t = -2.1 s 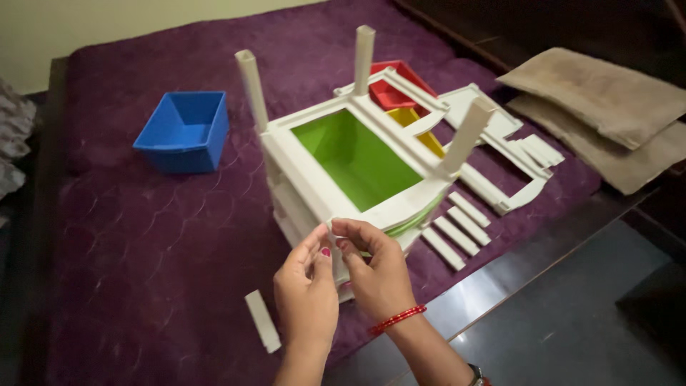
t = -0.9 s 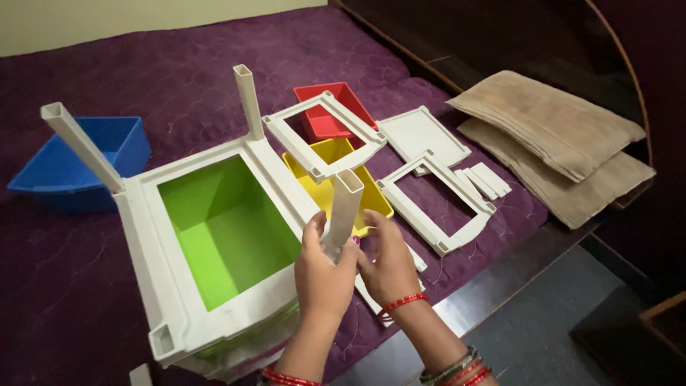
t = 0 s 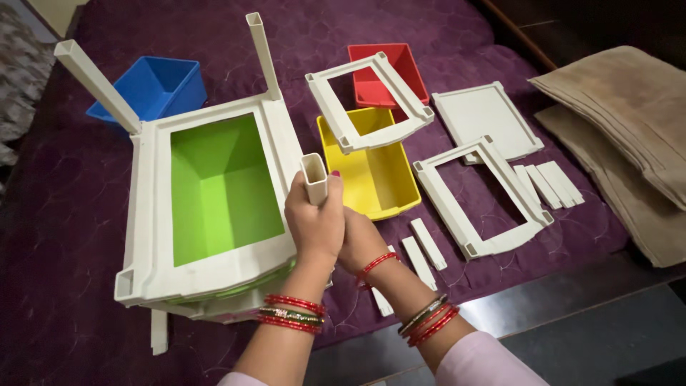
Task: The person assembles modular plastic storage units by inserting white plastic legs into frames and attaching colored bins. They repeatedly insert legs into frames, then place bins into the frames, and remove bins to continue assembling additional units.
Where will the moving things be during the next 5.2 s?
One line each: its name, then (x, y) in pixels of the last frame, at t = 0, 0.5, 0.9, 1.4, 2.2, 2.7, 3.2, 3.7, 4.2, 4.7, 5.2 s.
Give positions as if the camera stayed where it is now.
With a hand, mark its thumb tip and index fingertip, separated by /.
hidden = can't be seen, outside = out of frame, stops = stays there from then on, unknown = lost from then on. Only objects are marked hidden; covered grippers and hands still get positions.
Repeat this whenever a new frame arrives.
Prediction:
white plastic leg: (316, 191) (315, 193) (322, 153) (227, 208) outside outside outside (95, 354) (108, 356) (129, 343) (129, 343)
left hand: (335, 178)/(327, 182) (333, 173)/(330, 184) (346, 140)/(342, 143) (212, 165)/(239, 180) outside outside outside (82, 364)/(86, 352) (102, 369)/(105, 355) (46, 336)/(45, 318) outside
right hand: (317, 237)/(321, 218) (317, 241)/(324, 224) (319, 230)/(319, 206) (254, 215)/(244, 219) outside outside outside/(19, 347) (95, 357)/(108, 347) (105, 366)/(112, 350) (49, 330)/(54, 311) outside

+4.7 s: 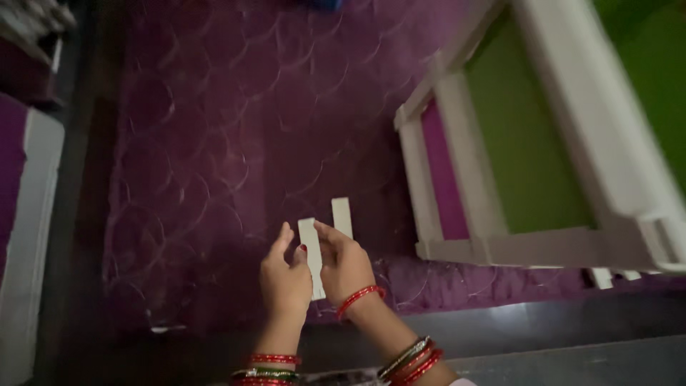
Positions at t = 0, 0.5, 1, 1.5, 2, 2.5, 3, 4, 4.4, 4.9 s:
white plastic leg: outside outside outside outside outside outside outside (616, 25) (370, 160) (238, 234)
left hand: (301, 249)/(287, 225) (410, 153)/(390, 109) (586, 46)/outside outside outside outside outside (524, 65)/(505, 57) (355, 200)/(343, 150) (240, 263)/(234, 216)
right hand: (323, 246)/(317, 223) (445, 171)/(430, 115) (665, 34)/outside outside outside (513, 12)/outside outside (548, 55)/(502, 73) (372, 169)/(351, 164) (261, 239)/(264, 208)

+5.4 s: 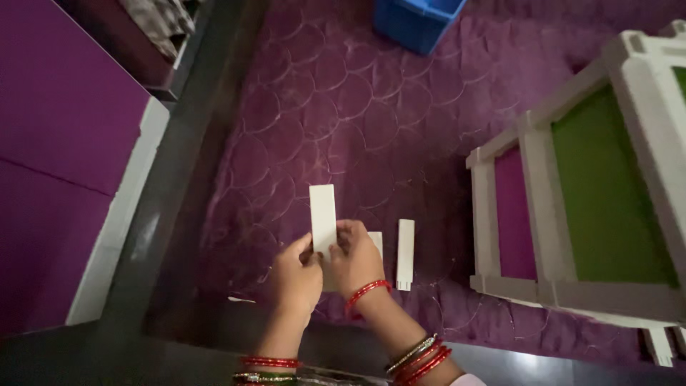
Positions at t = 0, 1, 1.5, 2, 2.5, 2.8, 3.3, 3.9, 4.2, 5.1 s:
white plastic leg: (325, 237) (304, 263) (318, 256) (318, 256) (318, 256) (318, 256) hidden hidden hidden hidden
left hand: (317, 257)/(314, 235) (299, 283)/(293, 263) (306, 258)/(299, 235) (367, 249)/(361, 213) (613, 323)/(602, 247) outside outside outside outside outside
right hand: (333, 246)/(340, 225) (310, 276)/(314, 257) (319, 260)/(322, 232) (384, 256)/(394, 212) (653, 350)/(680, 272) outside outside outside outside outside

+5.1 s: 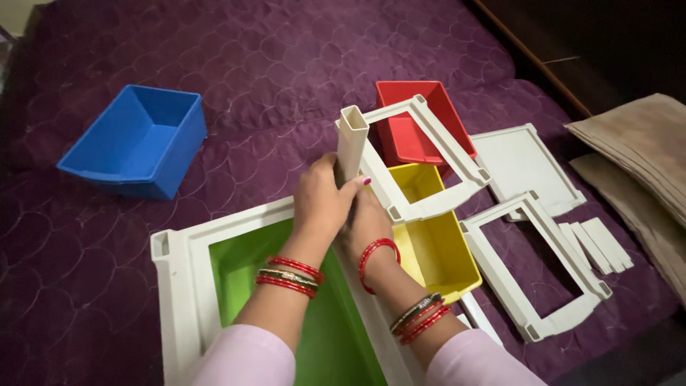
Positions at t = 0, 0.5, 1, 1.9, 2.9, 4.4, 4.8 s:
white plastic leg: (350, 148) (352, 154) (367, 127) (268, 221) hidden outside (91, 351)
left hand: (365, 179)/(341, 164) (363, 178)/(342, 160) (377, 133)/(369, 117) (276, 171)/(300, 185) unknown
right hand: (333, 214)/(348, 187) (334, 210)/(350, 195) (334, 223)/(346, 222) (300, 234)/(286, 232) unknown

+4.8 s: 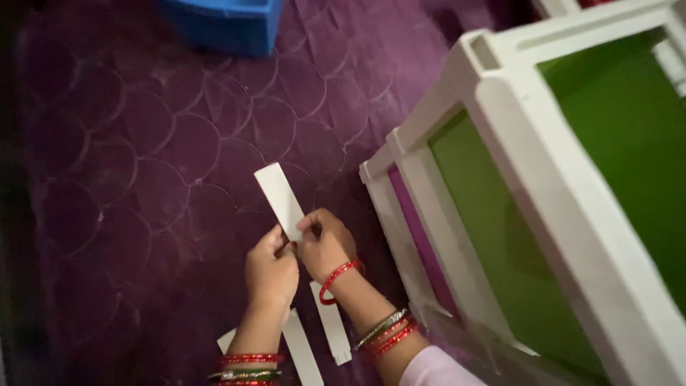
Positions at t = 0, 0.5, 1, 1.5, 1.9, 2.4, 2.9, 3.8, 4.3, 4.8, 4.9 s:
white rectangular plastic frame: (622, 182) (622, 182) (622, 182) (622, 182) (622, 182) (622, 182) (622, 182) outside outside outside outside
left hand: (291, 248)/(288, 226) (290, 244)/(279, 222) (285, 239)/(269, 215) (333, 256)/(298, 206) outside/(481, 310) outside/(614, 381) outside/(603, 362) outside/(576, 363) outside/(675, 314) outside outside
right hand: (306, 236)/(305, 230) (297, 239)/(295, 221) (308, 240)/(294, 208) (361, 280)/(338, 222) outside outside outside/(655, 383) outside (639, 379)/(652, 318) outside outside

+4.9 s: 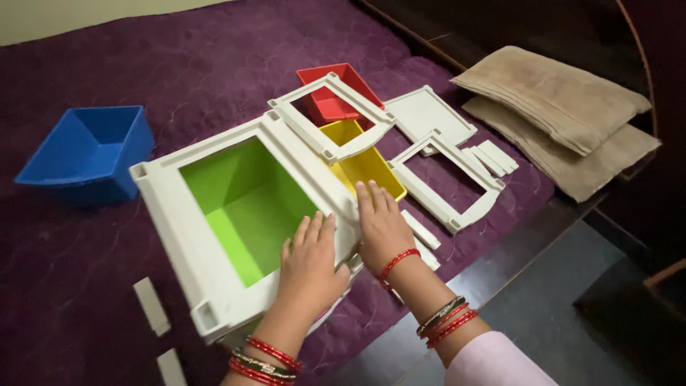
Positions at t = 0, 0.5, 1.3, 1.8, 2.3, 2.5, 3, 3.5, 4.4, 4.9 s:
white rectangular plastic frame: (249, 208) (257, 209) (259, 228) (259, 228) (263, 219) (261, 210) (265, 194) (279, 186) (290, 193) (283, 182)
left hand: (344, 265)/(327, 213) (353, 229)/(363, 187) (347, 210)/(317, 161) (299, 138)/(267, 110) (297, 114)/(288, 133) (296, 111)/(286, 126) (298, 111)/(289, 126) (270, 128)/(247, 112) (200, 195)/(196, 177) (193, 194)/(195, 173)
right hand: (365, 243)/(361, 181) (357, 234)/(354, 207) (343, 181)/(331, 156) (317, 136)/(301, 109) (308, 150)/(297, 130) (293, 142)/(284, 131) (301, 142)/(294, 132) (275, 102)/(261, 91) (178, 183)/(190, 163) (165, 172)/(193, 149)

